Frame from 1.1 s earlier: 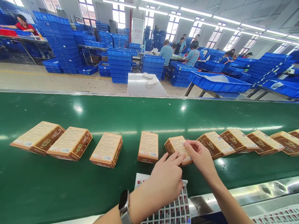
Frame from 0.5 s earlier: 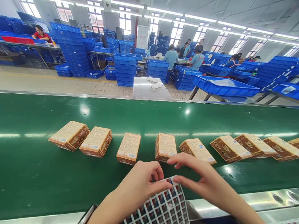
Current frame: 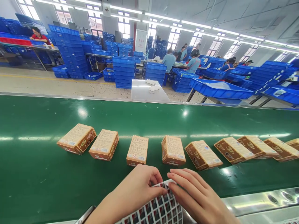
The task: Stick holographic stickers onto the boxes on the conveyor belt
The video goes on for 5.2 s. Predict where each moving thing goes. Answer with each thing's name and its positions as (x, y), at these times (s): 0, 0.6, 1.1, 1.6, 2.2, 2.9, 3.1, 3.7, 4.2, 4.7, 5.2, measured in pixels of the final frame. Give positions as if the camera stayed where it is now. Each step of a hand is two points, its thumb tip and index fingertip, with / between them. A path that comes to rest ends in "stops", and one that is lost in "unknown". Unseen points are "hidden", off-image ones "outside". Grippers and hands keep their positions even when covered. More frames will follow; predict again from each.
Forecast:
holographic sticker sheet: (156, 208) (168, 198) (176, 200) (171, 202) (167, 200) (182, 201) (185, 202) (182, 195) (176, 194) (185, 196) (193, 198)
left hand: (167, 192)/(162, 192) (184, 181)/(181, 179) (193, 181)/(189, 180) (194, 192)/(180, 187) (174, 181)/(172, 185) (188, 177)/(189, 179) (191, 176)/(192, 178) (188, 172)/(180, 174) (178, 169)/(172, 171) (187, 163)/(186, 163) (199, 169)/(197, 169)
right hand: (182, 194)/(169, 191) (191, 139)/(189, 141) (195, 140)/(195, 141) (191, 159)/(187, 155) (193, 184)/(182, 184) (197, 140)/(196, 141) (200, 140)/(199, 141) (196, 155)/(190, 152) (198, 155)/(198, 157) (197, 132)/(195, 135) (203, 132)/(208, 131)

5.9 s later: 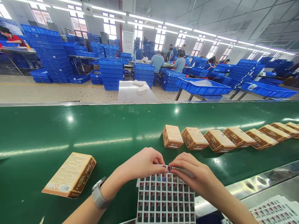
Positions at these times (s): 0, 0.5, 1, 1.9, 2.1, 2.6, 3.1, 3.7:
holographic sticker sheet: (166, 199) (174, 191) (178, 182) (189, 189) (164, 202) (149, 213) (152, 217) (175, 214)
small holographic sticker: hidden hidden hidden hidden hidden hidden (163, 154) (169, 151)
left hand: (168, 173)/(162, 174) (175, 162)/(167, 166) (182, 151)/(179, 152) (178, 167)/(173, 168) (159, 187)/(155, 187) (145, 207)/(146, 213) (138, 210)/(142, 215) (168, 200)/(166, 198)
right hand: (173, 168)/(170, 169) (182, 161)/(178, 162) (190, 124)/(187, 127) (185, 137)/(181, 134) (166, 180)/(158, 174) (155, 194)/(149, 198) (166, 155)/(164, 154) (169, 149)/(169, 151)

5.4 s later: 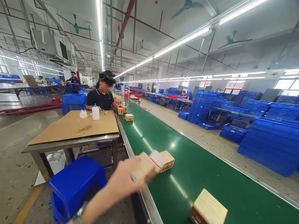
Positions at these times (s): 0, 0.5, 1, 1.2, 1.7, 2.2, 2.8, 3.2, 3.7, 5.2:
brown box with open white flap: (146, 168) (99, 122) hidden hidden hidden hidden hidden hidden hidden hidden
left hand: (139, 164)/(137, 153) (126, 123)/(127, 122) unknown

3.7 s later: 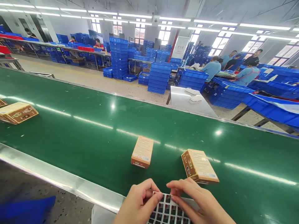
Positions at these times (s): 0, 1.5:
holographic sticker sheet: (169, 210) (175, 205)
left hand: (164, 190)/(157, 201) (171, 188)/(171, 192)
right hand: (175, 194)/(168, 191) (181, 153)/(183, 158)

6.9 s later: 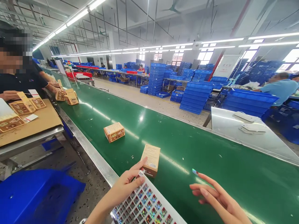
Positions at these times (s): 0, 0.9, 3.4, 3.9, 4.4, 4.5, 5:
holographic sticker sheet: (145, 205) (174, 219) outside outside outside outside outside
small holographic sticker: (195, 172) (173, 166) outside stops
small holographic sticker: hidden hidden hidden hidden (206, 186) (213, 175) (197, 159)
left hand: (146, 177)/(143, 189) (176, 213)/outside outside (173, 221)/outside (178, 216)/(173, 222) (178, 223)/outside outside/(187, 203)
right hand: (206, 186)/(198, 176) (177, 164)/(177, 171) unknown

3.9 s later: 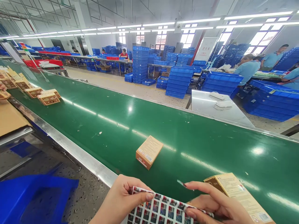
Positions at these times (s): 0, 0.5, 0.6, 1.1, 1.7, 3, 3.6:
holographic sticker sheet: (161, 210) (163, 202) (154, 201) (150, 200) (169, 212) outside outside
small holographic sticker: hidden (183, 159) (188, 149) (175, 138) (189, 166) (237, 186) (237, 186)
left hand: (154, 195)/(153, 202) (159, 190)/(156, 195) (159, 196)/(157, 198) (164, 205)/(168, 177) outside (186, 213)/(184, 217) (188, 216)/outside

